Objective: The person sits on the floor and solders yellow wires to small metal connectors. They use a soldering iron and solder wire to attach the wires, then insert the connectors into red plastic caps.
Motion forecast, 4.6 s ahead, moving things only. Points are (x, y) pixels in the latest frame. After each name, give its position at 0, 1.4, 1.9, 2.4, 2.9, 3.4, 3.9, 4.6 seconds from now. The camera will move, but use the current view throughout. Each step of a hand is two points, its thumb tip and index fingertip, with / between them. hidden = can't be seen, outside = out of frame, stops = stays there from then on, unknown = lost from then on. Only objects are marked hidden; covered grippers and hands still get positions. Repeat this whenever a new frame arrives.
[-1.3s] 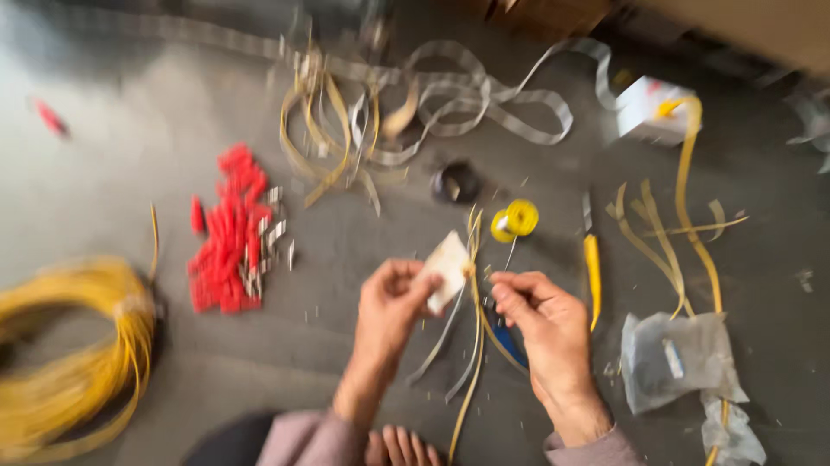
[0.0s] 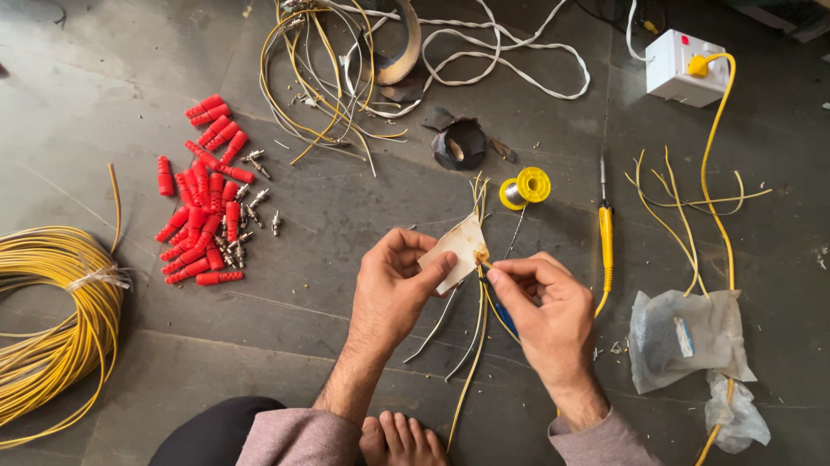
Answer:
right hand: (495, 276)/(494, 269) (489, 282)/(496, 275) (500, 283)/(498, 279) (502, 283)/(502, 286) (498, 283)/(499, 280) (495, 281)/(499, 285) (489, 283)/(495, 288) (486, 287)/(494, 291)

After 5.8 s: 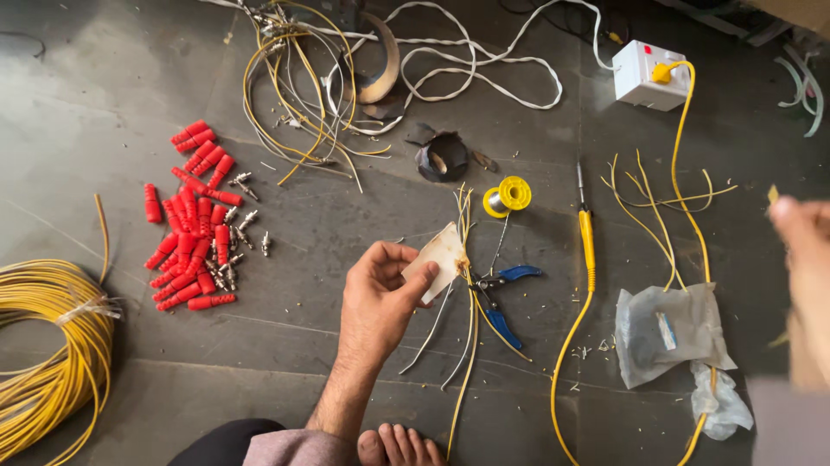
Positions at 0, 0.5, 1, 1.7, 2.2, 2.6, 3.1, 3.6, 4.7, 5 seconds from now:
white card with flux paste: (438, 260) (414, 251) (416, 250) (414, 248) (419, 242) (433, 244) (435, 243) stops
short yellow wire piece: (786, 246) (661, 223) stops
short yellow wire piece: (447, 293) (447, 293) (447, 293) (477, 296) (521, 307) (517, 291) (514, 288) (512, 288) (475, 286) (478, 285)
left hand: (431, 266)/(419, 262) (405, 254)/(395, 252) (408, 255)/(398, 252) (407, 252)/(398, 248) (411, 248)/(400, 245) (421, 246)/(415, 230) stops
right hand: (775, 197)/(776, 207) (471, 247)/(480, 250) (466, 220)/(477, 221) (476, 200)/(484, 200) (502, 224)/(499, 221) (483, 271)/(483, 271) (483, 266)/(490, 269) (485, 265)/(494, 268) (476, 271)/(470, 287) (478, 273)/(472, 285)

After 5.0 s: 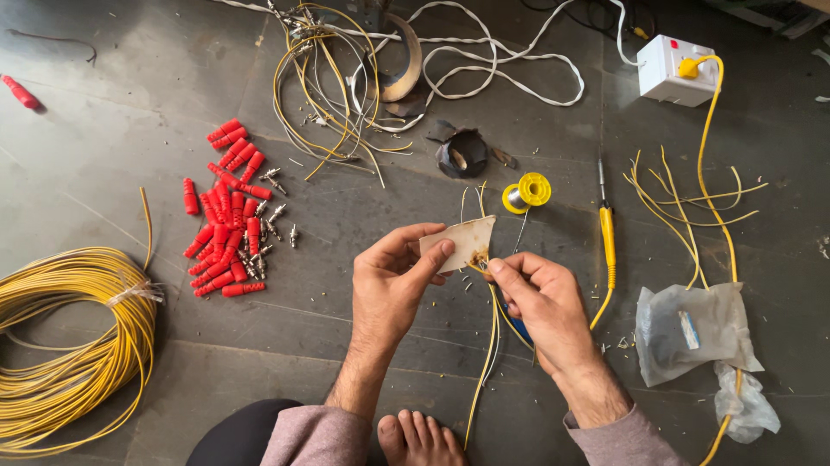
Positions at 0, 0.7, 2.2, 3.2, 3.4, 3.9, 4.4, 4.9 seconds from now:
white card with flux paste: (460, 243) (451, 240) (428, 235) (446, 237) stops
short yellow wire piece: (498, 281) (520, 295) (692, 215) stops
short yellow wire piece: (494, 293) (494, 293) (492, 251) (512, 285) (517, 279) (515, 285) (507, 279) (503, 281)
left hand: (447, 246)/(442, 228) (438, 243)/(434, 224) (415, 239)/(409, 224) (433, 240)/(428, 223) stops
right hand: (498, 271)/(491, 283) (526, 278)/(519, 287) (519, 208)/(521, 208) (485, 266)/(486, 271) (488, 260)/(489, 263) (486, 266)/(488, 271) (496, 273)/(490, 275) (494, 275)/(488, 279)

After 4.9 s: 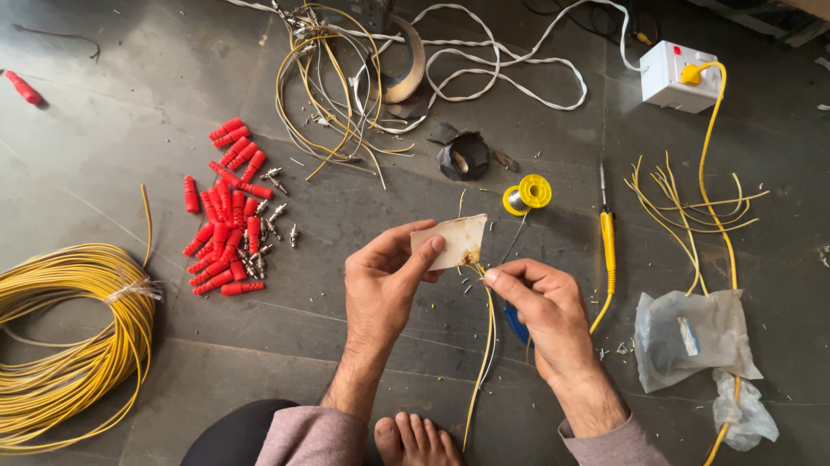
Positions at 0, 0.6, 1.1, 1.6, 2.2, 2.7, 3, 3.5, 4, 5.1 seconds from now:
short yellow wire piece: (503, 285) (503, 288) (506, 283) (505, 283) (504, 287) (506, 286) (518, 297) (520, 295) (521, 291) (518, 280)
left hand: (436, 242)/(433, 223) (437, 242)/(434, 223) (438, 242)/(435, 223) (439, 242)/(436, 223) (439, 243)/(436, 224) (439, 243)/(435, 225) (438, 242)/(434, 224) (438, 241)/(435, 223) (432, 245)/(445, 241) (442, 258)/(455, 255)
right hand: (494, 279)/(488, 282) (493, 279)/(487, 284) (499, 272)/(494, 277) (494, 272)/(489, 274) (489, 277)/(485, 280) (492, 276)/(489, 280) (487, 279)/(486, 286) (492, 277)/(495, 277) (496, 279)/(502, 270) (498, 263)/(503, 257)

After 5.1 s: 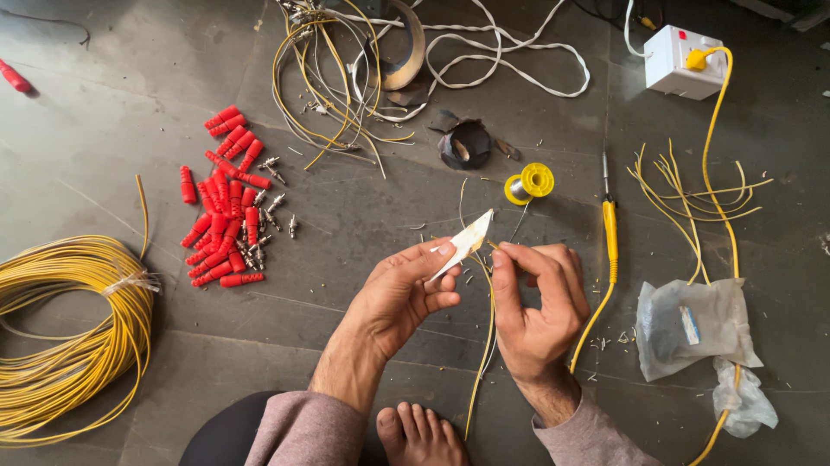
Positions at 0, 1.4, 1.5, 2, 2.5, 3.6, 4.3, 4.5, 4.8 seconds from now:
white card with flux paste: (463, 243) (422, 229) (418, 226) (397, 220) (436, 212) (449, 221) stops
short yellow wire piece: (521, 269) (722, 245) (740, 243) stops
short yellow wire piece: (490, 282) (490, 282) (490, 282) (473, 263) (517, 262) (502, 268) (503, 269) (495, 273) (499, 276)
left hand: (443, 248)/(457, 246) (405, 237)/(411, 233) (401, 233)/(406, 229) (384, 224)/(380, 220) (419, 219)/(416, 217) (437, 229)/(429, 229) stops
right hand: (500, 253)/(506, 247) (787, 181)/(784, 193) (709, 193)/(703, 205) (448, 198)/(457, 193) (552, 234)/(535, 235) (478, 257)/(482, 262) stops

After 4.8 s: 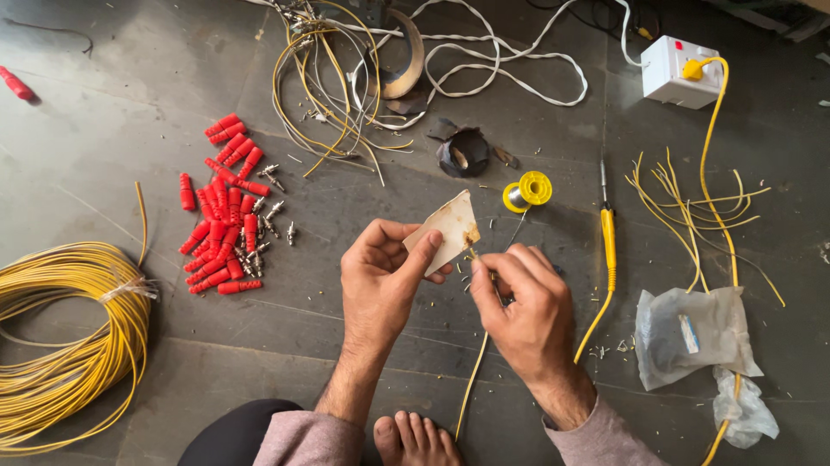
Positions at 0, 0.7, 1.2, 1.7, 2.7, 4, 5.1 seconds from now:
right hand: (475, 266)/(482, 268) (478, 265)/(485, 266) (470, 272)/(478, 269) (486, 264)/(470, 288) (488, 256)/(466, 276) stops

